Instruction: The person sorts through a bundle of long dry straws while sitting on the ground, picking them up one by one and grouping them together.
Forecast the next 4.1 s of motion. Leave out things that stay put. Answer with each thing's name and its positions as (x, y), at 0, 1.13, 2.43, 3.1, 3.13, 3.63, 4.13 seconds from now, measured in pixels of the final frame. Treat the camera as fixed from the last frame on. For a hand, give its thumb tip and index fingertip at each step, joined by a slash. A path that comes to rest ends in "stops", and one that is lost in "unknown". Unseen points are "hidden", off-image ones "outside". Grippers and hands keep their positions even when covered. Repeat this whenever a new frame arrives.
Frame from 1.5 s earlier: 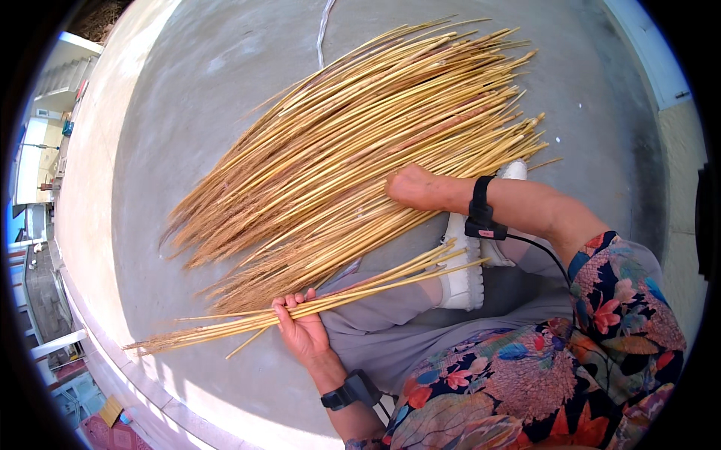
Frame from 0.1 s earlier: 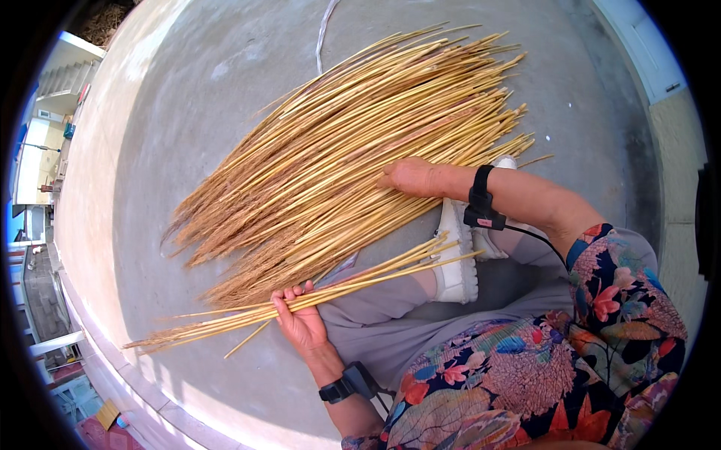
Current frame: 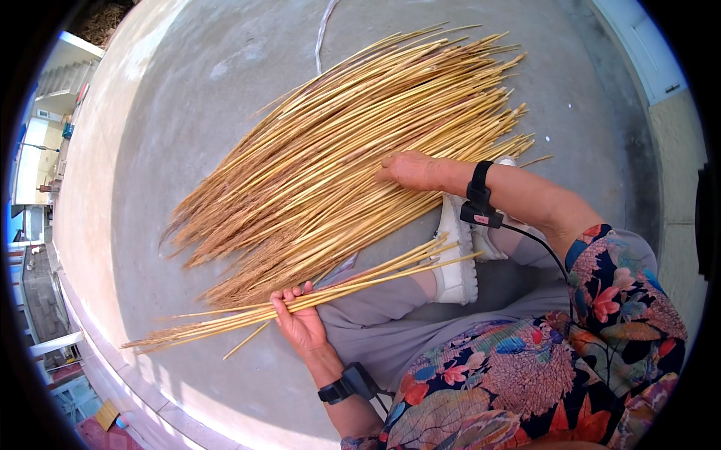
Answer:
small bunch of dry straws: (300, 301) (301, 305) (315, 302) (312, 301) (311, 301) (306, 302) hidden
large pile of dry straws: (349, 163) (346, 160) (372, 143) (368, 147) (366, 148) (362, 151) (357, 153)
right hand: (395, 179)/(380, 179) (405, 199)/(398, 199) (377, 195)/(371, 176) (405, 216)/(401, 213) (406, 217)/(402, 214) (402, 190)/(392, 186) (407, 187)/(402, 184)

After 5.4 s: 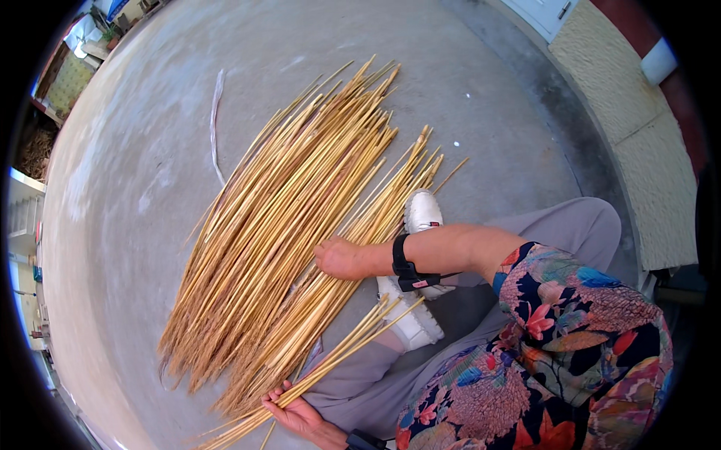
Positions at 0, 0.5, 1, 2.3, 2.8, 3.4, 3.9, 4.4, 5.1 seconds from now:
small bunch of dry straws: (300, 387) (299, 388) (295, 391) (286, 396) (286, 393) (290, 390) stops
large pile of dry straws: (293, 231) (291, 232) (287, 238) (274, 257) (274, 257) (274, 257) (285, 255) (286, 252) (290, 243)
right hand: (334, 267)/(331, 263) (337, 270)/(333, 266) (332, 249)/(329, 246) (314, 244)/(315, 239) (317, 242)/(318, 237) (325, 237)/(318, 240) (341, 272)/(337, 275) (321, 256)/(308, 259) (338, 265)/(336, 264)

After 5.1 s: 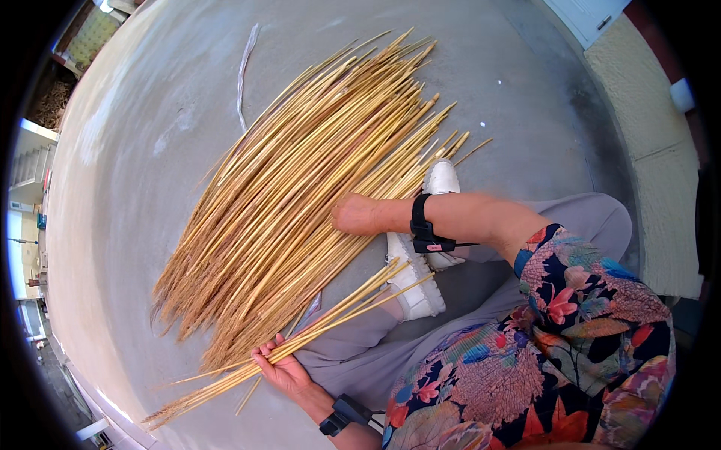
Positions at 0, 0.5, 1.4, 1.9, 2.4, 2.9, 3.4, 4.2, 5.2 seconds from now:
small bunch of dry straws: (284, 349) (277, 350) (275, 345) (272, 344) (272, 344) (250, 317) (244, 270) (245, 270) (260, 264)
large pile of dry straws: (302, 197) (286, 203) (286, 203) (286, 203) (286, 203) (287, 195) (297, 184) (317, 188) (322, 183)
left hand: (254, 355)/(259, 352) (255, 354)/(259, 348) (260, 343)/(262, 335) (261, 342)/(258, 331) (259, 344)/(255, 334) (225, 322)/(225, 316) (220, 270)/(222, 263) (221, 268)/(225, 260) (235, 259)/(238, 252)
right hand: (350, 224)/(348, 222) (344, 214)/(342, 210) (343, 204)/(339, 199) (341, 228)/(332, 224) (348, 222)/(340, 219) (332, 186)/(321, 186) (310, 173)/(302, 164) (315, 225)/(304, 201) (323, 203)/(318, 198)

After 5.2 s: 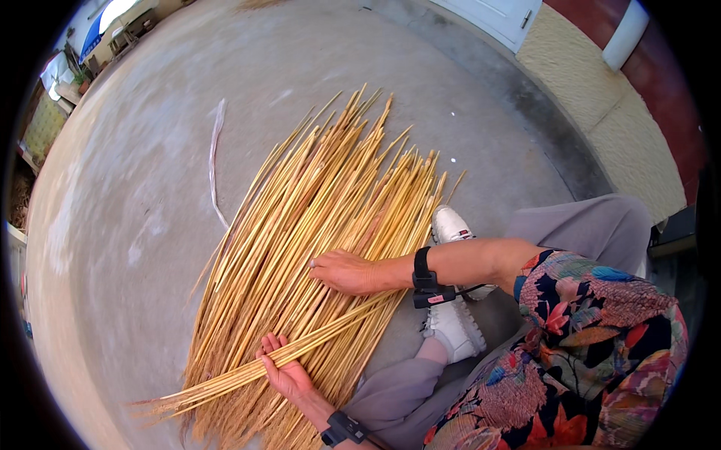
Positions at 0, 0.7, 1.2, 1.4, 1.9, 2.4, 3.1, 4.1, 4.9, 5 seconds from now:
large pile of dry straws: (315, 259) (317, 263) (311, 271) (311, 272) (300, 286) stops
single dry straw: hidden hidden hidden hidden (324, 273) (304, 270) hidden hidden hidden hidden
left hand: (261, 355)/(261, 349) (269, 349)/(269, 345) (271, 349)/(272, 347) (273, 349)/(272, 346) (274, 349)/(274, 345) (273, 348)/(272, 343) (268, 351)/(265, 341) (268, 351)/(263, 343) stops
right hand: (328, 283)/(322, 278) (366, 263)/(359, 260) (363, 255)/(356, 254) (363, 258)/(355, 256) (357, 248)/(350, 243) (345, 248)/(342, 244) (318, 298)/(316, 293) (315, 313)/(317, 309) (337, 280)/(335, 276) (328, 297)/(331, 293)

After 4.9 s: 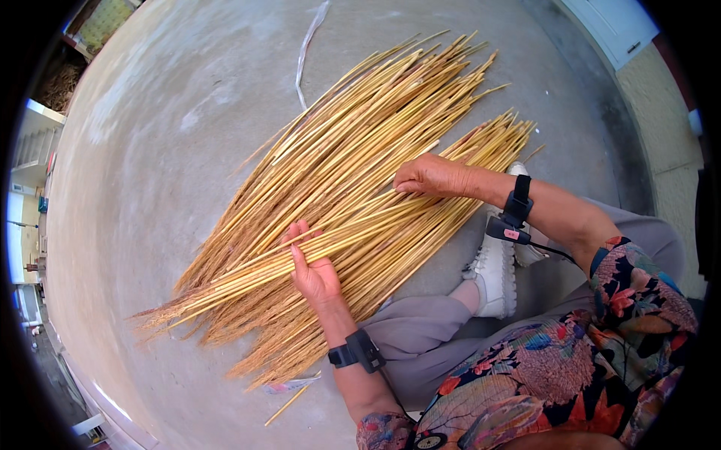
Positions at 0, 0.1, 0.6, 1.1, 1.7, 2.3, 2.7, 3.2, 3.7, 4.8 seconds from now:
small bunch of dry straws: (309, 251) (309, 250) (307, 250) (300, 251) (299, 249) (299, 248) (301, 251) (299, 258) (309, 278) (297, 325)
large pile of dry straws: (349, 197) (349, 197) (349, 197) (349, 197) (349, 197) (349, 197) (349, 197) (349, 197) (347, 187) (333, 193)
left hand: (291, 247)/(286, 235) (292, 247)/(287, 235) (296, 245)/(294, 235) (306, 240)/(300, 225) (303, 239)/(296, 221) (300, 240)/(292, 221) (299, 243)/(288, 223) (297, 251)/(286, 229) (297, 271)/(300, 268) (318, 303)/(322, 297)
right hand: (401, 192)/(400, 188) (387, 206)/(389, 204) (378, 223)/(376, 213) (383, 221)/(389, 217) (383, 225)/(383, 222) (381, 224)/(380, 221) (384, 232)/(379, 227) (384, 232)/(387, 230) (376, 210)/(367, 201) (381, 172)/(363, 158)

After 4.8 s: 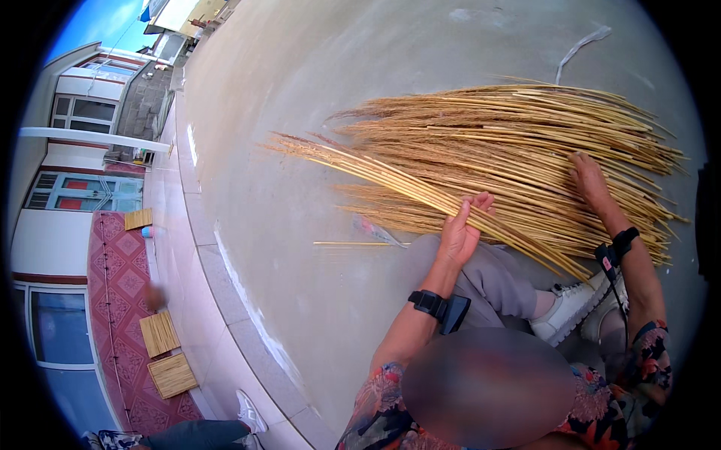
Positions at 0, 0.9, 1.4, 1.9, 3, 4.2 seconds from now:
small bunch of dry straws: (434, 199) (443, 192) (458, 210) (458, 207) (461, 211) (457, 205)
large pile of dry straws: (518, 163) (512, 164) (534, 165) (539, 166) (549, 162) (536, 158)
right hand: (572, 175)/(569, 155) (571, 189)/(561, 172) (556, 163)/(548, 148) (545, 189)/(542, 178) (557, 170)/(559, 169) (561, 169)/(561, 163)

